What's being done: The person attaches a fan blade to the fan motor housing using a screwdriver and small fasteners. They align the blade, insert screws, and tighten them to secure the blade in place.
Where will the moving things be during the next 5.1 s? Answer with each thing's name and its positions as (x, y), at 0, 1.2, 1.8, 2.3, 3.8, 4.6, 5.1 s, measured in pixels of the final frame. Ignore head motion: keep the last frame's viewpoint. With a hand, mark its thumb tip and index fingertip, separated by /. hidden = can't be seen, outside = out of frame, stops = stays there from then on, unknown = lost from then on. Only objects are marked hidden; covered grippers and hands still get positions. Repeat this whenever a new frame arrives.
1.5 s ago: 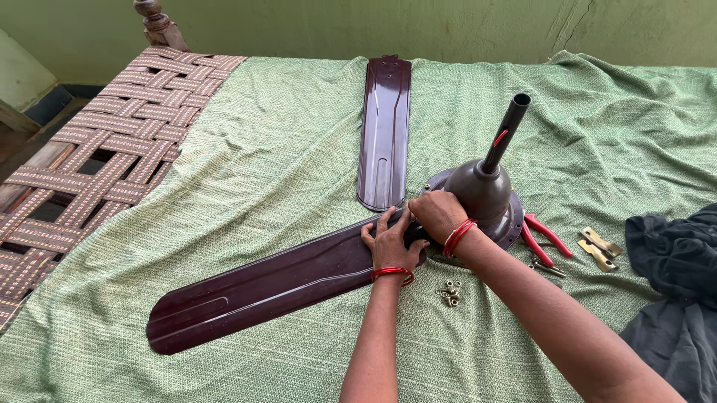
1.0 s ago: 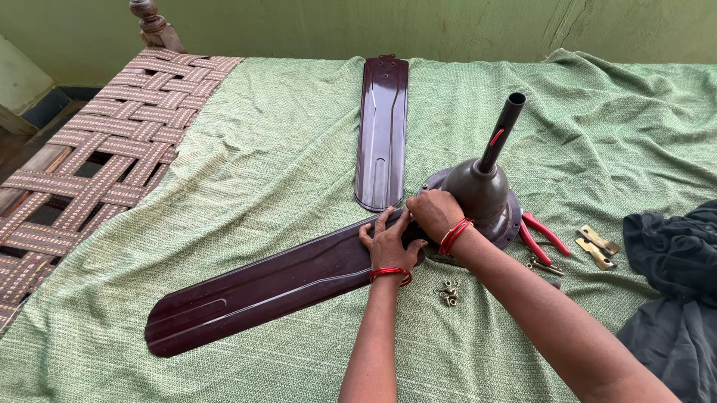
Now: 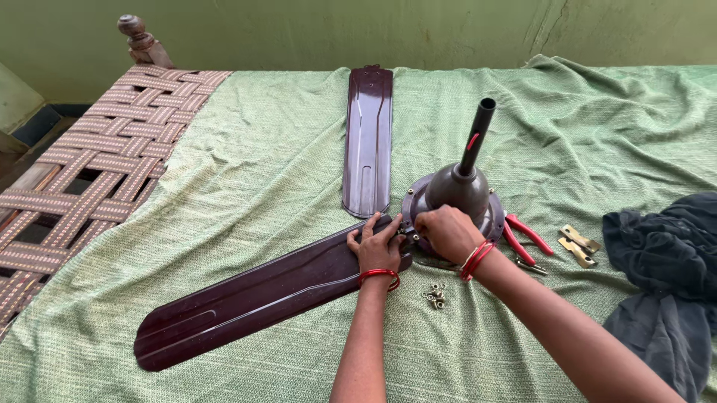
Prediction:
left hand: (401, 236)/(403, 216) (398, 224)/(408, 223) (405, 213)/(410, 219) (405, 214)/(406, 212) (401, 222)/(405, 213) (407, 224)/(406, 218) (407, 225)/(405, 219)
right hand: (425, 228)/(421, 230) (426, 241)/(424, 233) (428, 240)/(425, 232) (420, 227)/(414, 211) (422, 229)/(414, 219) (485, 271)/(488, 267) (498, 285)/(500, 268)

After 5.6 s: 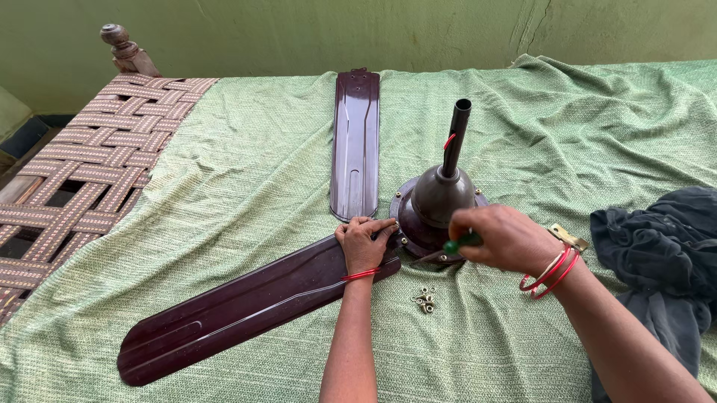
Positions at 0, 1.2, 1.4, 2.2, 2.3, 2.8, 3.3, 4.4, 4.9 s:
green-handled screwdriver: (453, 246) (414, 198) (413, 198) (403, 197) stops
right hand: (460, 253)/(458, 239) (420, 190)/(425, 170) (417, 191)/(423, 171) (404, 192)/(410, 171) stops

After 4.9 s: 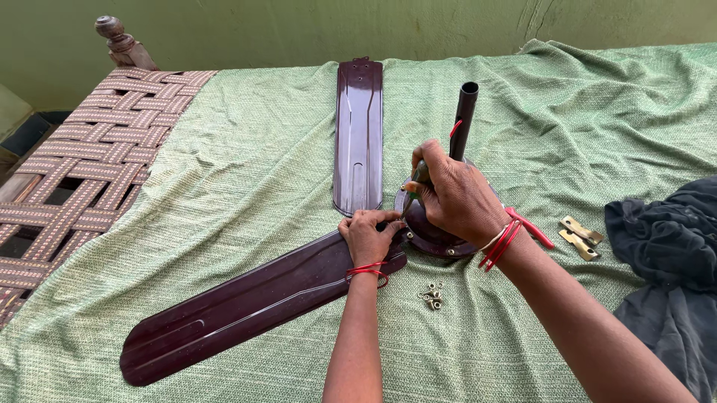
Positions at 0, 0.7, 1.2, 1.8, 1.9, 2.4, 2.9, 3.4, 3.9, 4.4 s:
left hand: (406, 224)/(399, 216) (405, 225)/(398, 217) (403, 223)/(398, 217) (401, 223)/(401, 216) (401, 223)/(401, 217) (393, 216)/(397, 214) (388, 212)/(387, 204) (390, 214)/(387, 203) (393, 215)/(394, 209) (405, 224)/(402, 215)
right hand: (412, 185)/(421, 165) (405, 184)/(408, 160) (397, 178)/(411, 159) (402, 181)/(414, 162) (403, 181)/(415, 163) (408, 181)/(421, 163) (411, 184)/(426, 166) (407, 183)/(420, 166) (410, 181)/(425, 164) (415, 178)/(431, 161)

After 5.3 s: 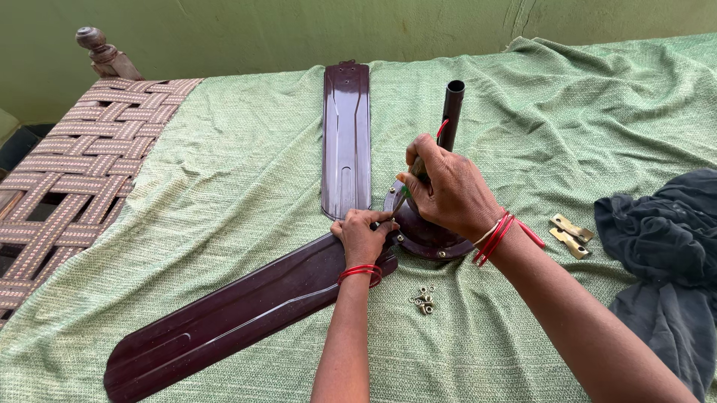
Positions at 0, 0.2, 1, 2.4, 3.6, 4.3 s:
green-handled screwdriver: (407, 188) (404, 190) (398, 186) (389, 182) (384, 188) (401, 187)
right hand: (399, 180)/(413, 162) (398, 179)/(411, 162) (398, 180)/(401, 160) (375, 158)/(382, 149) (361, 178)/(371, 165) (386, 167)/(394, 155)

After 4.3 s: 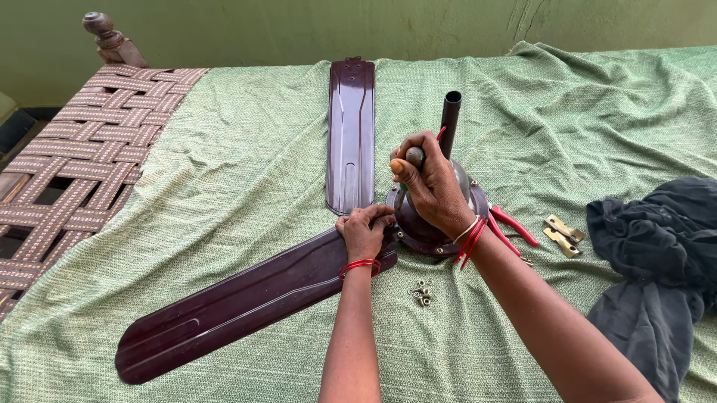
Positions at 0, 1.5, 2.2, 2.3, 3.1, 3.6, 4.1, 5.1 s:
green-handled screwdriver: (406, 184) (474, 270) (430, 198) (426, 191) (411, 188) (403, 186) (398, 181) (390, 175)
right hand: (392, 164)/(400, 153) (410, 255)/(401, 211) (417, 182)/(419, 160) (415, 177)/(419, 155) (412, 177)/(414, 161) (411, 175)/(406, 146) (387, 172)/(392, 145) (383, 158)/(380, 136)

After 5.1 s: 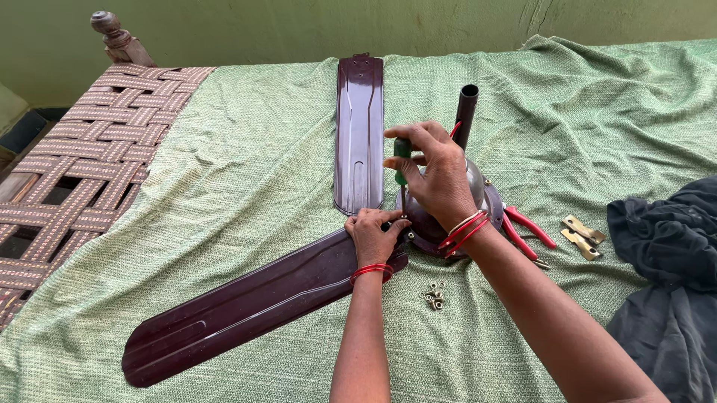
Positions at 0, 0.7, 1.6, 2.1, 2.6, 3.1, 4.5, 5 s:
green-handled screwdriver: (401, 176) (408, 176) (416, 179) (413, 181) (410, 182) (407, 184) (411, 184) (405, 185)
right hand: (395, 159)/(392, 136) (409, 161)/(413, 138) (418, 163)/(418, 142) (419, 165)/(416, 144) (419, 166)/(411, 145) (413, 167)/(405, 149) (390, 167)/(404, 151) (390, 174)/(394, 157)

